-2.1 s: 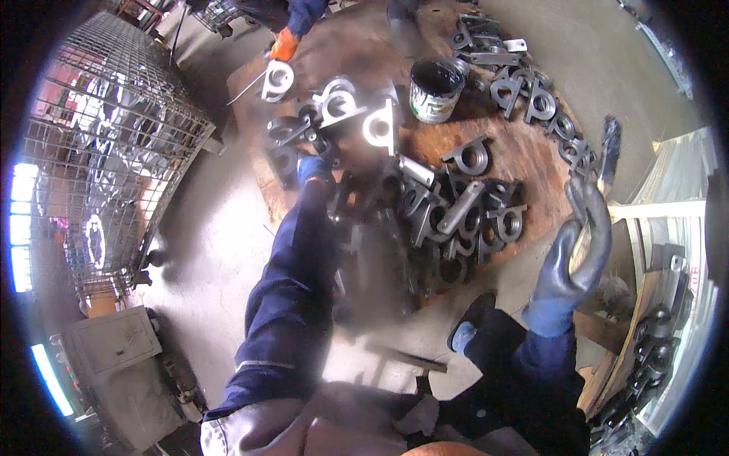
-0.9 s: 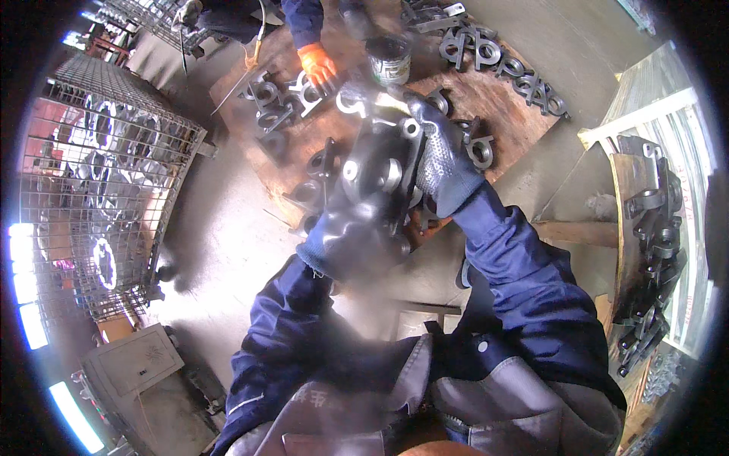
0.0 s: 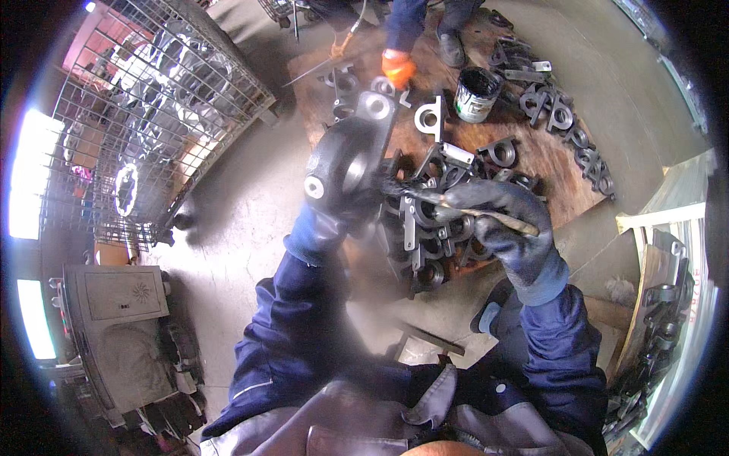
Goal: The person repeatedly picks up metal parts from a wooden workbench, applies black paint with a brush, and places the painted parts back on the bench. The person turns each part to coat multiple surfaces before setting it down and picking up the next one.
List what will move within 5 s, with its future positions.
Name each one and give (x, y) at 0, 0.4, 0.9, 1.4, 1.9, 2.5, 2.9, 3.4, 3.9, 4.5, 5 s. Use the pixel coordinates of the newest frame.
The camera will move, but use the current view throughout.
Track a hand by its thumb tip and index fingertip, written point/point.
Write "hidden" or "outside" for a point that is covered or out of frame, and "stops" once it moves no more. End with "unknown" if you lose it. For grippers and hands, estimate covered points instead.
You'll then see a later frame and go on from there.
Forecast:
wooden-handled paintbrush: (450, 204) (431, 204) (439, 201) (439, 196) (434, 193) (435, 182) (432, 185) (429, 186) (430, 181) (432, 186) (437, 181)
left hand: (374, 193)/(362, 146) (375, 204)/(367, 168) (386, 189)/(377, 149) (382, 192)/(381, 165) (373, 186)/(362, 157) (379, 181)/(371, 156) (375, 182)/(367, 164) (370, 191)/(361, 171) (378, 192)/(372, 177) stops
right hand: (484, 227)/(460, 197) (455, 230)/(433, 199) (467, 208)/(441, 190) (459, 198)/(440, 184) (471, 187)/(436, 179) (476, 184)/(442, 170) (469, 188)/(436, 171) (468, 184)/(431, 168) (445, 208)/(432, 172) (460, 189)/(436, 175) (463, 190)/(445, 172)

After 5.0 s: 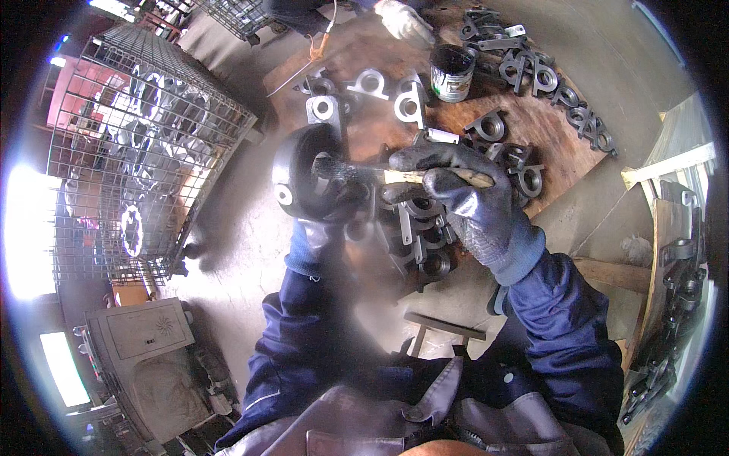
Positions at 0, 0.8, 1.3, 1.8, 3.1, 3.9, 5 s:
wooden-handled paintbrush: (399, 177) (399, 185) (394, 187) (443, 118) (402, 201) (398, 201) (480, 122)
metal bearing housing: (313, 168) (313, 167) (316, 167) (407, 193) (337, 152) (364, 155) (404, 154)
left hand: (345, 193)/(349, 181) (353, 194)/(343, 173) (352, 172)/(322, 137) (380, 195)/(371, 157) (313, 184)/(305, 175) (342, 180)/(324, 176) (389, 219)/(400, 196)
right hand: (427, 181)/(407, 165) (434, 175)/(403, 165) (440, 180)/(405, 161) (475, 126)/(445, 105) (403, 217)/(388, 191) (384, 210)/(371, 183) (509, 132)/(492, 115)

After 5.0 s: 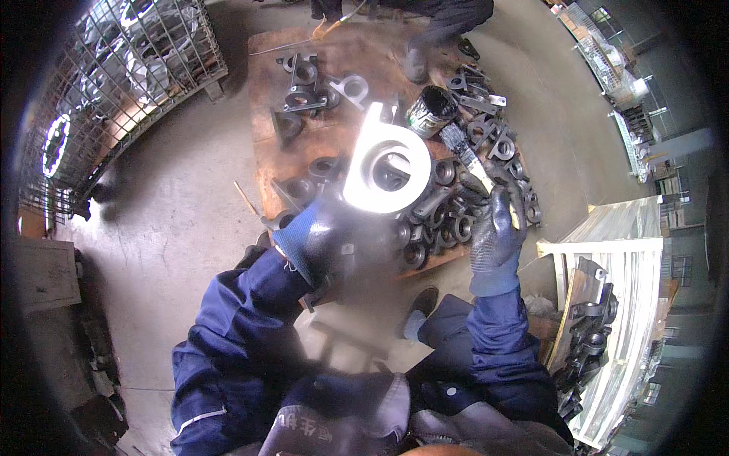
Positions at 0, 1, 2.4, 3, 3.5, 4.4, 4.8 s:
wooden-handled paintbrush: (478, 171) (466, 185) (483, 184) (477, 177) (460, 150) (431, 157) (450, 166)
metal bearing housing: (384, 169) (387, 201) (366, 221) stops
metal bearing housing: (286, 125) (286, 125) (286, 125) (280, 121) (392, 180) (410, 186) (398, 195)
left hand: (376, 226)/(391, 208) (383, 261)/(381, 246) (275, 165)/(265, 165) (273, 142)/(272, 131) (370, 223)/(374, 209) (390, 167)/(391, 150) (361, 192)/(361, 153)
right hand: (500, 188)/(489, 170) (498, 199)/(480, 183) (502, 193)/(494, 182) (491, 188)/(480, 180) (472, 164)/(460, 144) (450, 159)/(428, 151) (443, 158)/(442, 145)

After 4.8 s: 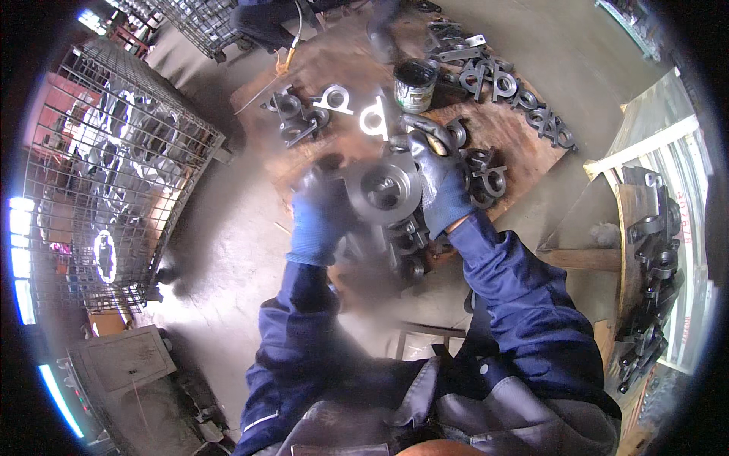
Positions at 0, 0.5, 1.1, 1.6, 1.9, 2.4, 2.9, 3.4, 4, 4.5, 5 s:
wooden-handled paintbrush: (424, 137) (442, 97) (433, 72) (435, 71) (440, 72) (384, 169) (357, 179) (367, 178) (358, 181) (358, 185) (364, 171)
metal bearing housing: (382, 188) (392, 207) (260, 179) (275, 169) (280, 161) (284, 170) (291, 176) (292, 178) (287, 174) (291, 173) (286, 168)
left hand: (359, 195)/(341, 163) (376, 239)/(392, 230) (318, 229)/(315, 218) (323, 225)/(330, 209) (321, 207)/(330, 200) (329, 215)/(334, 196) (325, 220)/(330, 193) (323, 220)/(325, 197) (322, 214)/(321, 200) (326, 212)/(328, 201) (319, 207)/(330, 196)
right hand: (411, 133)/(408, 120) (460, 93)/(442, 91) (424, 72)/(423, 72) (437, 77)/(430, 72) (452, 73)/(444, 66) (417, 159)/(403, 151) (384, 182)/(372, 168) (394, 166)/(373, 161) (376, 209)/(360, 183) (374, 211)/(354, 186) (394, 173)/(377, 156)

